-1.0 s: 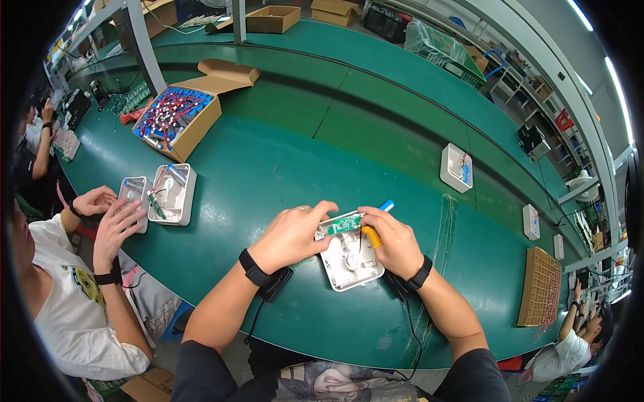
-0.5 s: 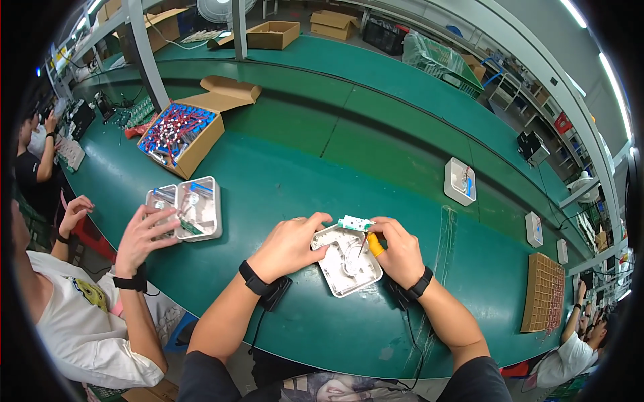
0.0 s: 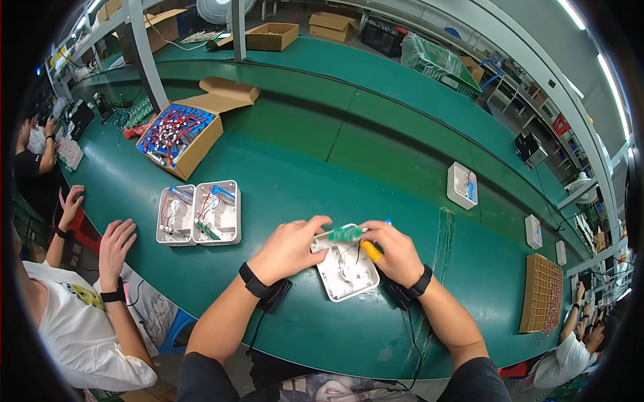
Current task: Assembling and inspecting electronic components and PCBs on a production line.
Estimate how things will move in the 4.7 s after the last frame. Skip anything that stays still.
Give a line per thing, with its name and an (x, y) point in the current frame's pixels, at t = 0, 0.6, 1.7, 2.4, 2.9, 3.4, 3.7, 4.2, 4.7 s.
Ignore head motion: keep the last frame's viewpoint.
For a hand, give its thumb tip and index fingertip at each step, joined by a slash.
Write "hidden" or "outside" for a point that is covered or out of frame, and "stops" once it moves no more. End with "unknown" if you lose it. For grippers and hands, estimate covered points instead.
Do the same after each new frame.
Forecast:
white square plastic housing: (345, 264) (349, 281) (350, 281) (349, 283) (347, 276) (343, 269) stops
small green circuit board: (345, 234) (340, 255) (348, 254) (345, 256) (342, 249) (338, 242) stops
blue cylindrical battery: (387, 223) (387, 223) (387, 223) (387, 223) (371, 241) (380, 226) (369, 235) (375, 263) (361, 263)
right hand: (366, 244)/(369, 230) (364, 262)/(358, 251) (363, 260)/(360, 254) (363, 262)/(361, 256) (375, 247)/(371, 242) (350, 275)/(348, 264) (372, 245)/(367, 229) (367, 258)/(365, 247) (360, 260)/(355, 251)

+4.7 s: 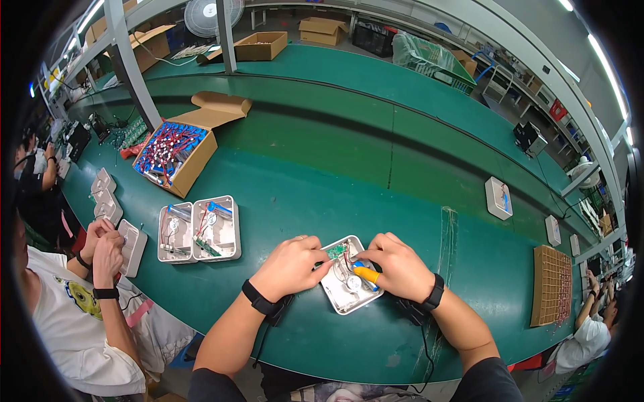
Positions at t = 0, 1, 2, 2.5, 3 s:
white square plastic housing: (349, 275) (352, 274) (351, 274) (396, 197) (429, 170)
blue cylindrical battery: (363, 271) (365, 269) (364, 272) (409, 199) (438, 173)
white square plastic housing: (216, 229) (216, 229) (216, 229) (216, 229) (245, 224)
left hand: (328, 264)/(324, 262) (331, 264)/(326, 263) (333, 263)/(326, 262) (225, 200)/(215, 194) (260, 214)/(249, 199)
right hand: (362, 268)/(357, 259) (360, 262)/(357, 234) (375, 303)/(371, 288) (411, 227)/(410, 221) (436, 192)/(439, 186)

